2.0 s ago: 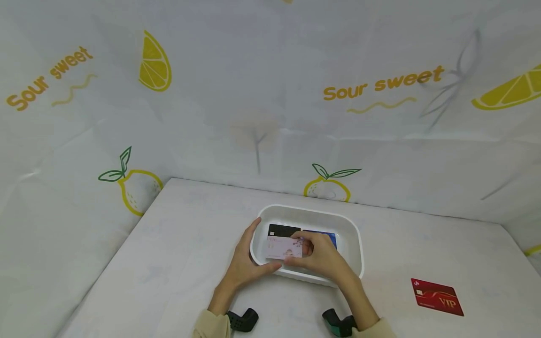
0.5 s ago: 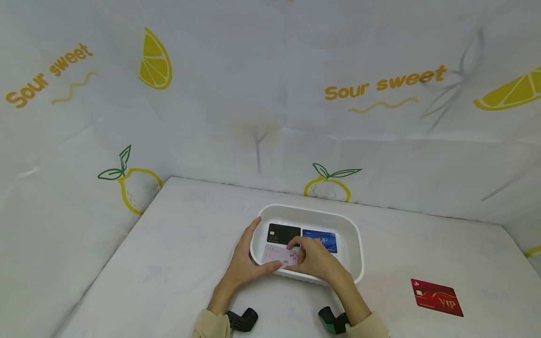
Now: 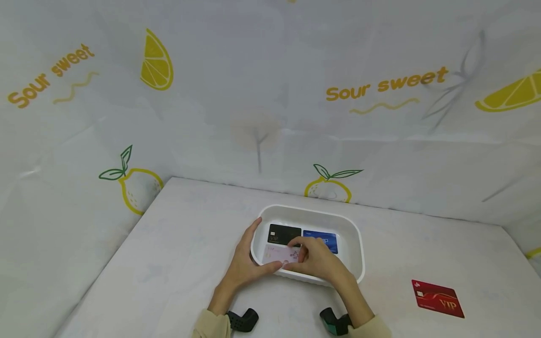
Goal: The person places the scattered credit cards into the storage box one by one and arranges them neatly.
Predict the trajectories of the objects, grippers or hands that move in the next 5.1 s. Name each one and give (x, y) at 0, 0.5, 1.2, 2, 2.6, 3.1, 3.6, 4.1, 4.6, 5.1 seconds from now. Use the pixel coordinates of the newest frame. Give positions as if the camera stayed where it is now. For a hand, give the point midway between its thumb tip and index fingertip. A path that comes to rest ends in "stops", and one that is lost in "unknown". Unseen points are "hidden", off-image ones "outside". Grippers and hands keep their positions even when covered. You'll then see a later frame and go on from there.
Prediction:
right hand: (291, 259) (298, 255) (324, 248) (359, 250) (380, 261) (398, 269) (417, 281) (437, 289) (452, 297) (452, 299)

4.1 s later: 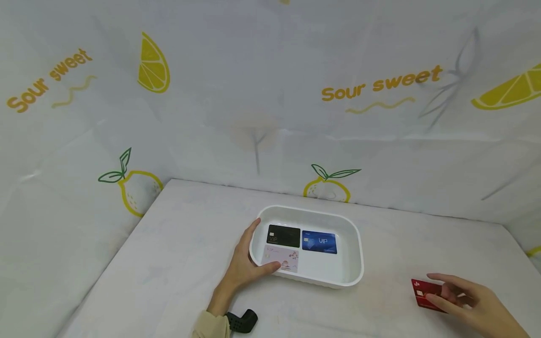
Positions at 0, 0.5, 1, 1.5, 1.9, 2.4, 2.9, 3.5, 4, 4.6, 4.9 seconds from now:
red VIP card: (436, 297) (436, 297) (436, 297) (438, 297) (438, 298) (439, 299) (436, 292) (424, 283) (417, 277) (403, 268) (397, 265)
right hand: (437, 288) (452, 296) (453, 299) (453, 299) (450, 300) (450, 302) (446, 294) (437, 286) (431, 281) (417, 272) (409, 270)

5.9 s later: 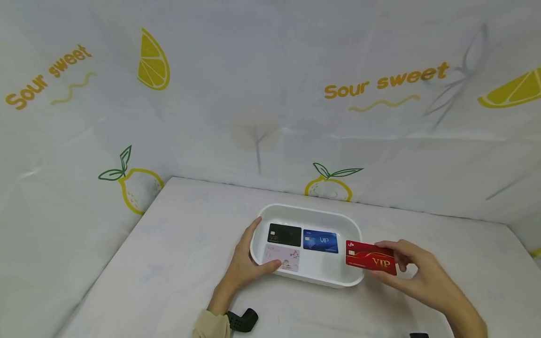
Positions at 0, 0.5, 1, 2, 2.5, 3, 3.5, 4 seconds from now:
red VIP card: (370, 257) (352, 253) (335, 253) (319, 259) (320, 262) stops
right hand: (381, 262) (362, 256) (345, 257) (328, 264) stops

